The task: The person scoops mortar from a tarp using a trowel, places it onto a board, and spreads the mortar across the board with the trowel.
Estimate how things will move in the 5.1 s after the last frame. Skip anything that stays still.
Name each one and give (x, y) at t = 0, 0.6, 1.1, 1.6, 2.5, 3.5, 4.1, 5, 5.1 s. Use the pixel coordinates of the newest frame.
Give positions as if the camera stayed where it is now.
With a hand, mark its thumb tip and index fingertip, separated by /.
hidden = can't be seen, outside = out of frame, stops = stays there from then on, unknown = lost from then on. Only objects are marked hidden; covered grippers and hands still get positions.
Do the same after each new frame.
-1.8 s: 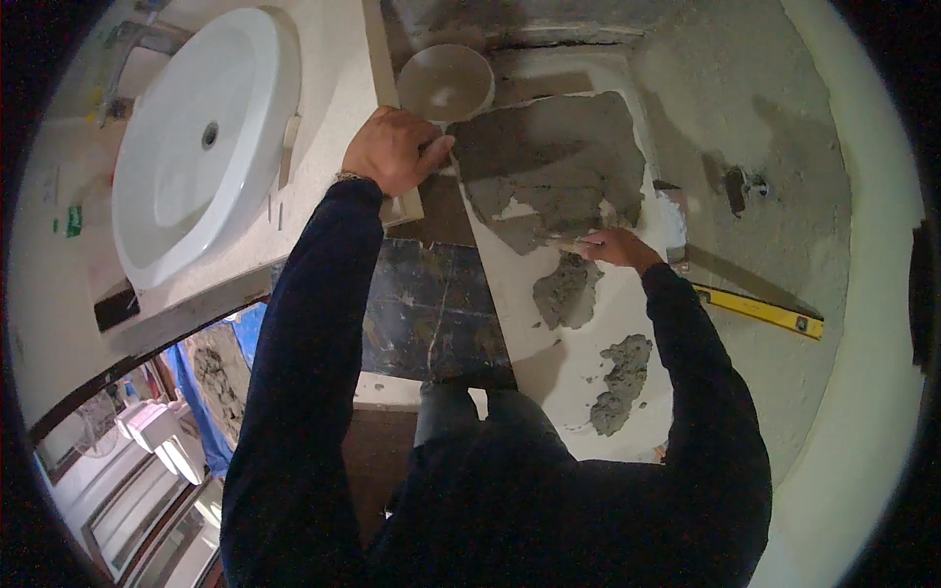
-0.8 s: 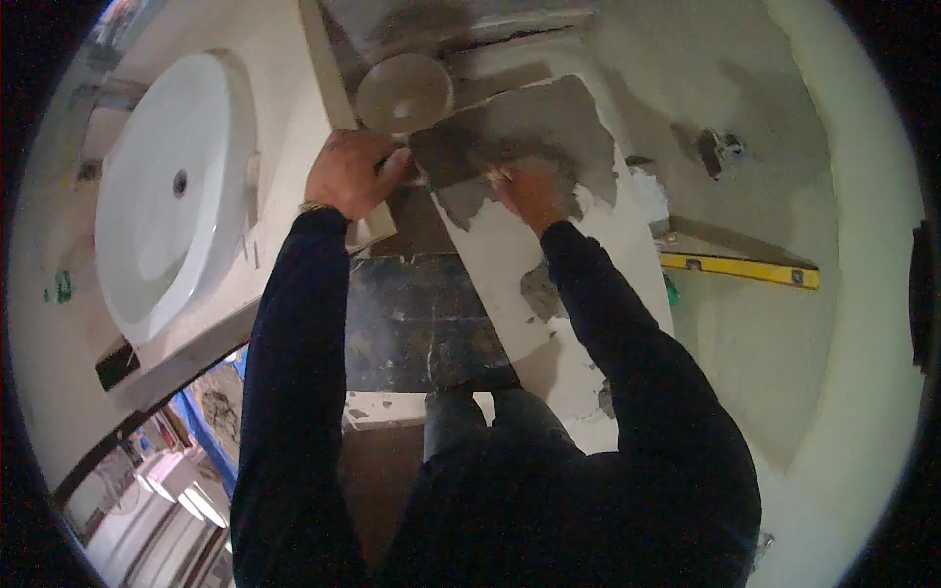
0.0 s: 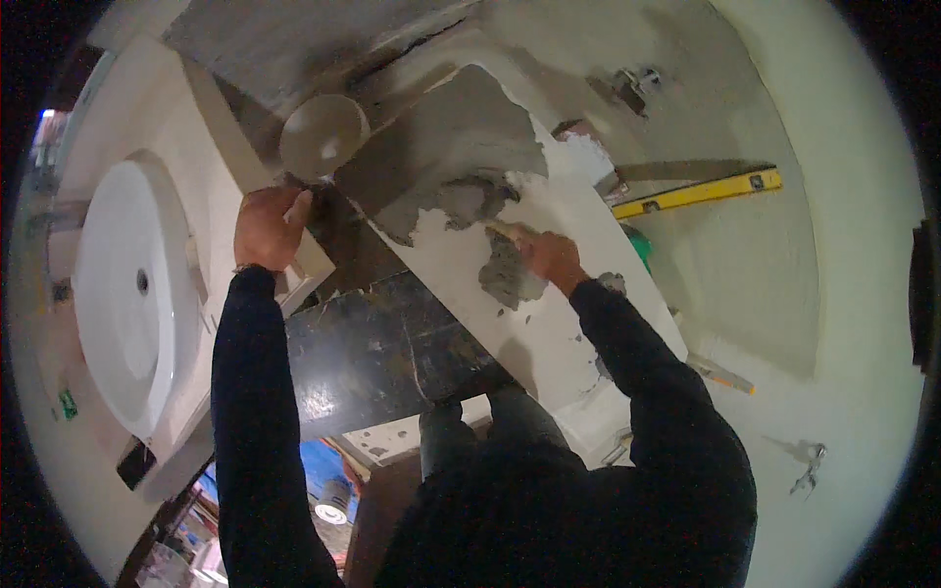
wooden-handled trowel: (491, 223) (563, 247) (513, 156) (554, 210) (514, 185) (537, 264) (540, 280) (535, 245) (519, 255)
right hand: (520, 242)/(520, 226) (570, 280)/(568, 276) (515, 183)/(504, 185) (558, 239)/(555, 243) (539, 205)/(534, 199) (557, 278)/(563, 279) (548, 302)/(551, 278) (547, 288)/(542, 268) (534, 302)/(530, 271)

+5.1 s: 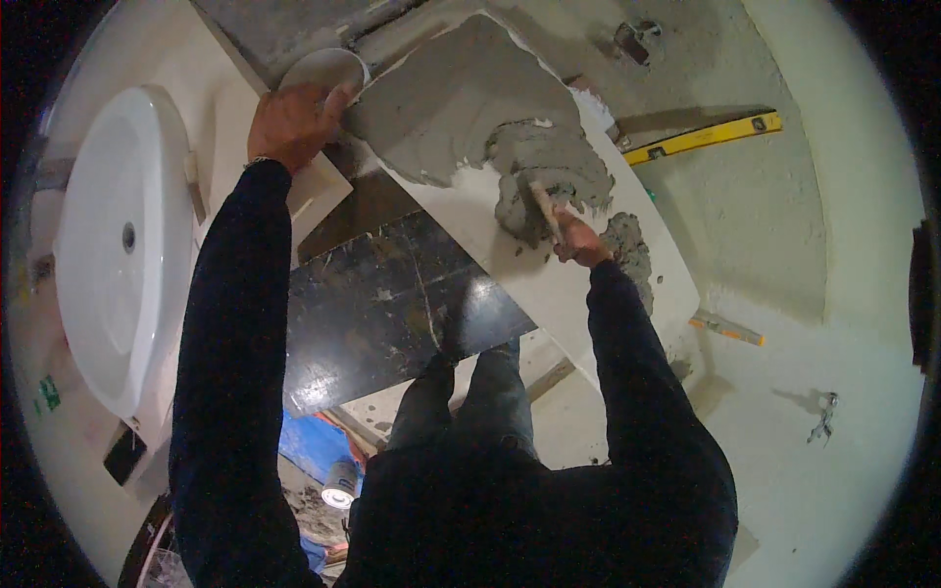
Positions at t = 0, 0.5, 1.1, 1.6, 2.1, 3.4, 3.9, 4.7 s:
wooden-handled trowel: (537, 191) (544, 267) (516, 252) (558, 242) (476, 158) (470, 157) (559, 194) (587, 177)
left hand: (341, 95)/(321, 97) (336, 91)/(320, 96) (334, 95)/(341, 80) (339, 110)/(331, 98) (331, 88)/(314, 103) (335, 90)/(316, 109) (328, 95)/(315, 98) (326, 93)/(309, 99)
right hand: (555, 238)/(548, 208) (573, 296)/(563, 299) (532, 288)/(531, 283) (601, 249)/(597, 233) (509, 150)/(506, 137) (499, 144)/(490, 132) (575, 226)/(578, 212) (577, 210)/(585, 186)

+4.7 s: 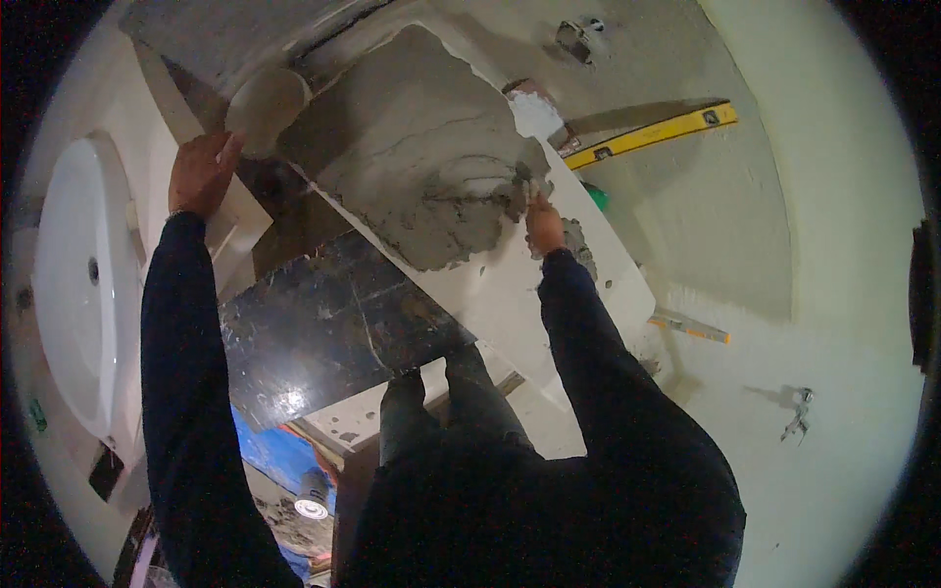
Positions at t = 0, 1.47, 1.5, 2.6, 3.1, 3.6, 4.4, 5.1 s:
wooden-handled trowel: (526, 184) (539, 223) (537, 223) (495, 227) (539, 276) (555, 288) (481, 201) (499, 250)
left hand: (239, 134)/(230, 137) (213, 156)/(204, 159) (221, 151)/(212, 152) (244, 139)/(234, 142) (258, 138)/(245, 128) (238, 168)/(205, 145) (240, 183)/(210, 155) (230, 188)/(203, 170)
right hand: (517, 218)/(525, 193) (540, 255)/(549, 244) (542, 258)/(551, 247) (499, 254)/(498, 255) (528, 303)/(525, 301) (564, 323)/(555, 331) (514, 187)/(521, 199) (525, 243)/(511, 235)

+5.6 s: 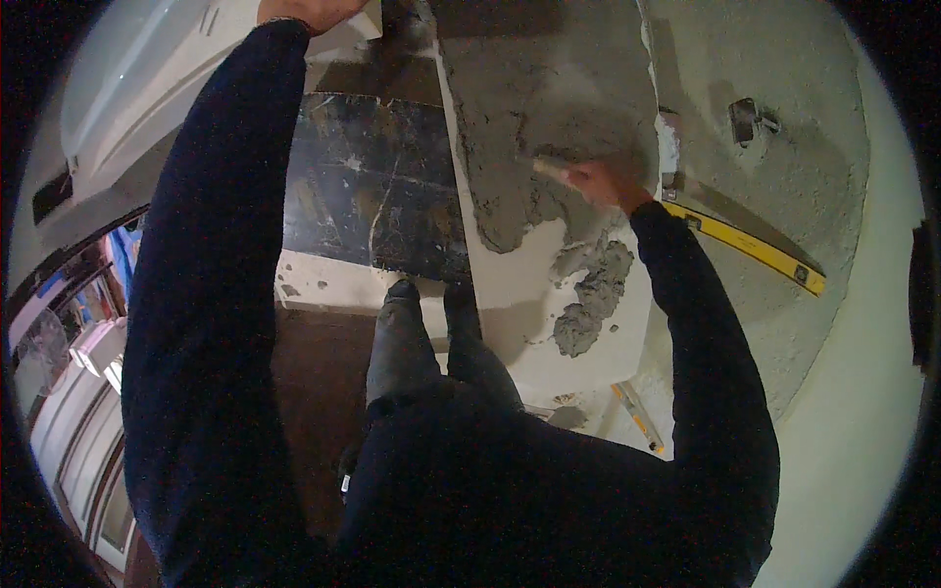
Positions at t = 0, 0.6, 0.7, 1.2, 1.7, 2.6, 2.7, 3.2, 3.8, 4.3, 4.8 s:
wooden-handled trowel: (538, 165) (553, 238) (548, 199) (516, 74) (557, 246) (559, 210) (569, 240) (530, 351) (591, 342) (535, 297) (517, 259)
right hand: (565, 177)/(570, 176) (585, 248)/(578, 232) (573, 208)/(571, 197) (548, 79)/(553, 72) (575, 240)/(576, 238) (533, 234)/(555, 216) (543, 261)/(564, 247) (507, 360)/(520, 356) (582, 365)/(565, 356) (544, 322)/(523, 325) (495, 281)/(515, 278)

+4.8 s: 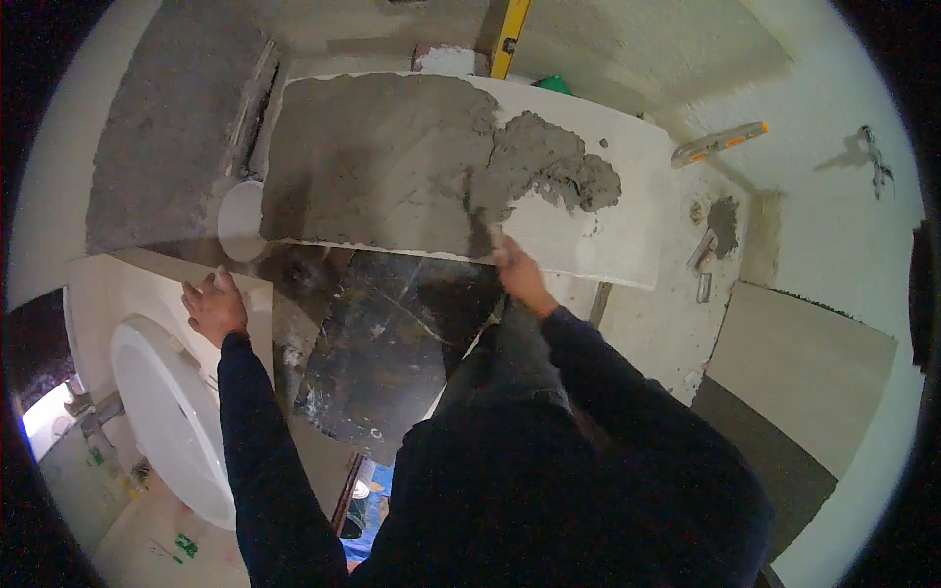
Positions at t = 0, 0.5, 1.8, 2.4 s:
wooden-handled trowel: (488, 226) (567, 244) hidden hidden
left hand: (222, 267)/(207, 273) (226, 259)/(210, 265) (433, 436)/(431, 438) (500, 457)/(498, 458)
right hand: (501, 252)/(507, 232) (576, 266)/(579, 261) (594, 197)/(606, 169) (480, 181)/(471, 155)

